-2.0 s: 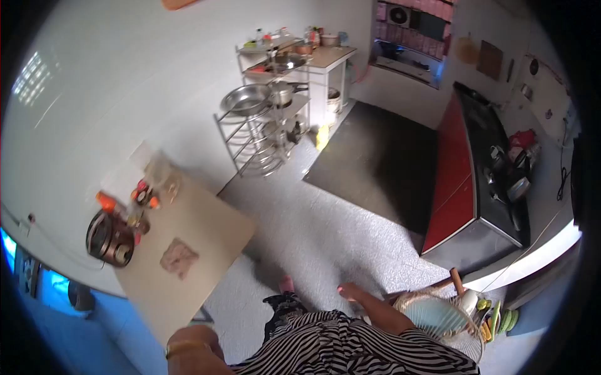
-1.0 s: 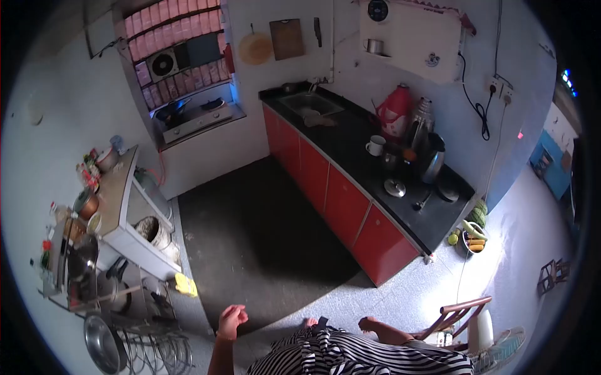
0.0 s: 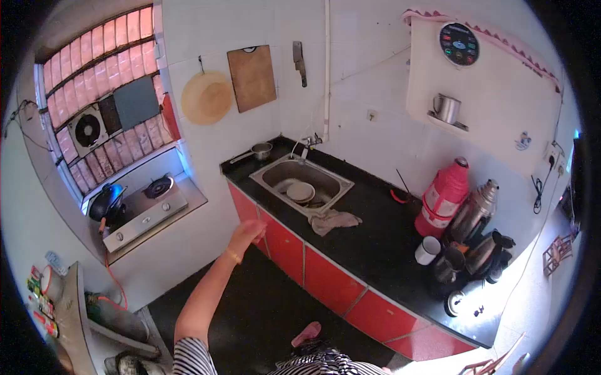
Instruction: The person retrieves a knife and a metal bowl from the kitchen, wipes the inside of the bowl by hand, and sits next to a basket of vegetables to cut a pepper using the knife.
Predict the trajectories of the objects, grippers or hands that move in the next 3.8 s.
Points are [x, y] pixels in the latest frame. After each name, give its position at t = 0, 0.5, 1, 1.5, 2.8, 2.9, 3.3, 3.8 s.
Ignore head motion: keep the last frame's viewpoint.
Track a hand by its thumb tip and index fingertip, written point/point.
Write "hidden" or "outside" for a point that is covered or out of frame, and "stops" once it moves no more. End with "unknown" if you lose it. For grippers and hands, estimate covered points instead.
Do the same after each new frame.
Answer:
wooden-handled cleaver: [299, 58] [299, 58] [299, 58] [296, 55] [272, 61] [277, 58] [292, 54] [294, 54]
steel cleaver with dark green handle: [302, 73] [302, 73] [302, 73] [302, 73] [296, 60] [301, 69] [309, 119] [321, 142]
left hand: [260, 227]/[264, 229] [291, 101]/[290, 103] unknown
right hand: [373, 362]/[373, 364] [378, 307]/[378, 309] unknown

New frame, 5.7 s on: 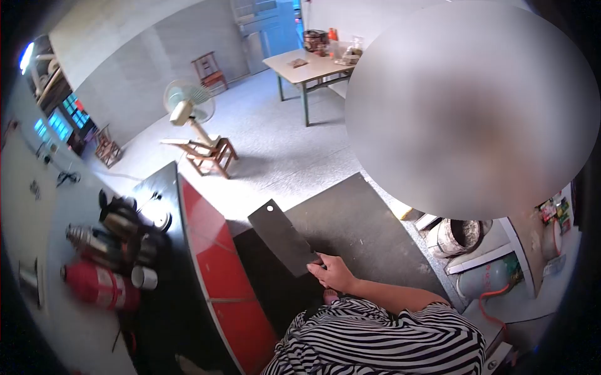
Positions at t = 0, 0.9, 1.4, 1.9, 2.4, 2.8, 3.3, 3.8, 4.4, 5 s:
steel cleaver with dark green handle: [285, 242] [273, 92] [264, 93] [270, 80] [253, 68] [237, 56] [218, 60] [212, 59] [243, 39] [261, 30]
clean steel bowl: hidden [407, 85] [407, 85] [413, 94] [349, 60] [289, 48] [253, 45] [248, 44] [260, 36] [275, 28]
left hand: [84, 359]/[79, 355] [279, 114]/[282, 115] [271, 104]/[270, 105] [280, 85]/[279, 86] [261, 72]/[261, 73] [245, 58]/[245, 59] [225, 62]/[225, 63] [217, 59]/[217, 60] [241, 41]/[242, 42] [257, 32]/[258, 33]
right hand: [316, 256]/[314, 251] [275, 101]/[272, 104] [372, 91]/[368, 94] [405, 109]/[409, 111] [350, 71]/[352, 72] [297, 55]/[297, 55] [261, 50]/[263, 49] [252, 49]/[252, 49] [261, 41]/[261, 42] [273, 34]/[273, 34]

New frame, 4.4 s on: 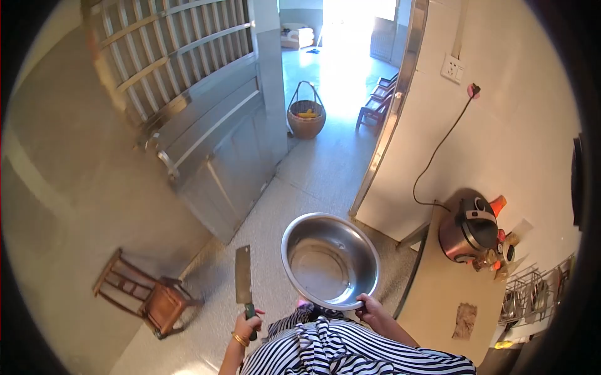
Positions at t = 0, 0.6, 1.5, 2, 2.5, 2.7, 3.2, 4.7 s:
steel cleaver with dark green handle: [245, 282] [249, 162] [301, 77] [304, 69] [305, 69] [305, 69] [309, 65] [337, 88]
clean steel bowl: [331, 262] [311, 159] [347, 107] [357, 96] [357, 79] [358, 78] [358, 78] [344, 95]
left hand: [259, 320]/[261, 314] [251, 188]/[254, 185] [311, 88]/[310, 88] [315, 76]/[312, 76] [315, 74]/[313, 75] [315, 74]/[312, 74] [323, 70]/[321, 71] [347, 87]/[345, 88]
right hand: [357, 297]/[360, 299] [325, 192]/[326, 194] [353, 124]/[354, 124] [360, 108]/[361, 110] [362, 87]/[363, 88] [365, 85]/[366, 86] [367, 84]/[367, 85] [354, 96]/[354, 96]

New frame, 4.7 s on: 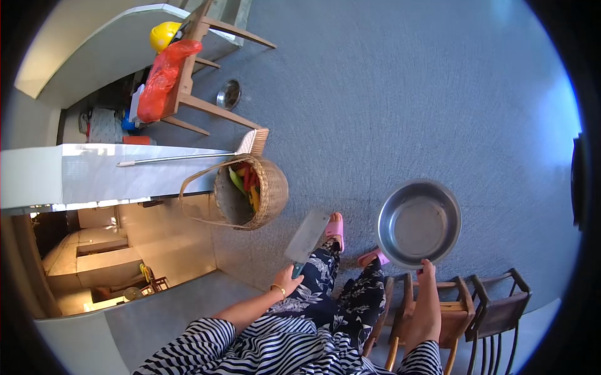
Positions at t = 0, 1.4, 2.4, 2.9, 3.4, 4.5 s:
steel cleaver with dark green handle: [306, 240] [316, 238] [243, 73] [303, 56] [326, 70] [358, 77]
clean steel bowl: [419, 224] [415, 201] stops
dirty steel bowl: [228, 95] [228, 95] [228, 95] [228, 95] [228, 95] [242, 92]
left hand: [303, 276]/[293, 269] [311, 277]/[301, 271] [215, 115]/[221, 121] [235, 81]/[240, 83] [238, 93]/[243, 94] [243, 101]/[244, 101]
right hand: [422, 260]/[425, 259] [384, 277]/[385, 272] [262, 113]/[266, 116] [299, 83]/[306, 82] [310, 93]/[315, 93] [329, 112]/[331, 110]

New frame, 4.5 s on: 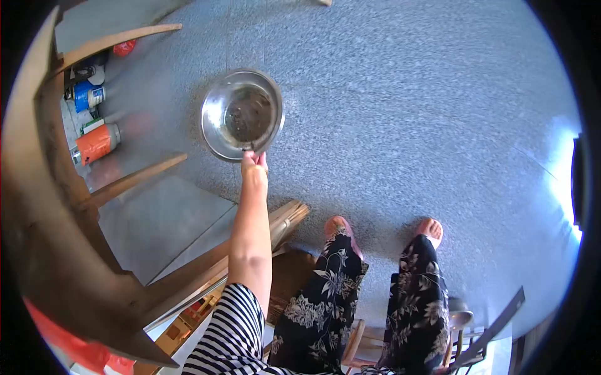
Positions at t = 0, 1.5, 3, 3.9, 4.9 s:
dirty steel bowl: [242, 115] outside outside outside [152, 368]
left hand: [251, 149]/[252, 147] outside outside outside [167, 370]/[166, 367]

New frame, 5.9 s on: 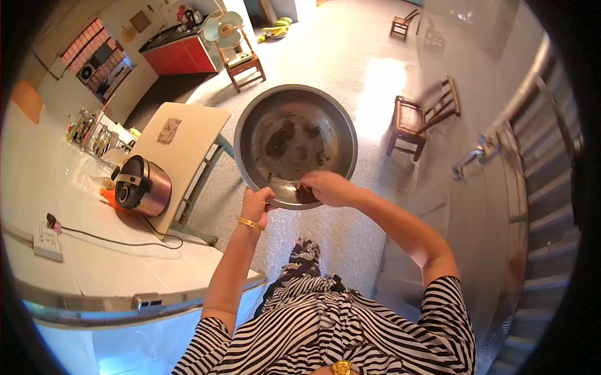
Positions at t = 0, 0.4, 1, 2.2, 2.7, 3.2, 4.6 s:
dirty steel bowl: [296, 147] [267, 84] [251, 37] [185, 36] [169, 40] [145, 51] [128, 55]
left hand: [273, 192]/[273, 184] [254, 109]/[251, 106] [242, 54]/[240, 52] [183, 45]/[181, 45] [168, 47]/[166, 47] [145, 58]/[143, 58] [128, 61]/[127, 62]
right hand: [317, 189]/[308, 179] [286, 99]/[285, 97] [248, 50]/[242, 48] [186, 42]/[180, 41] [167, 46]/[161, 44] [152, 53]/[148, 53] [132, 56]/[130, 55]

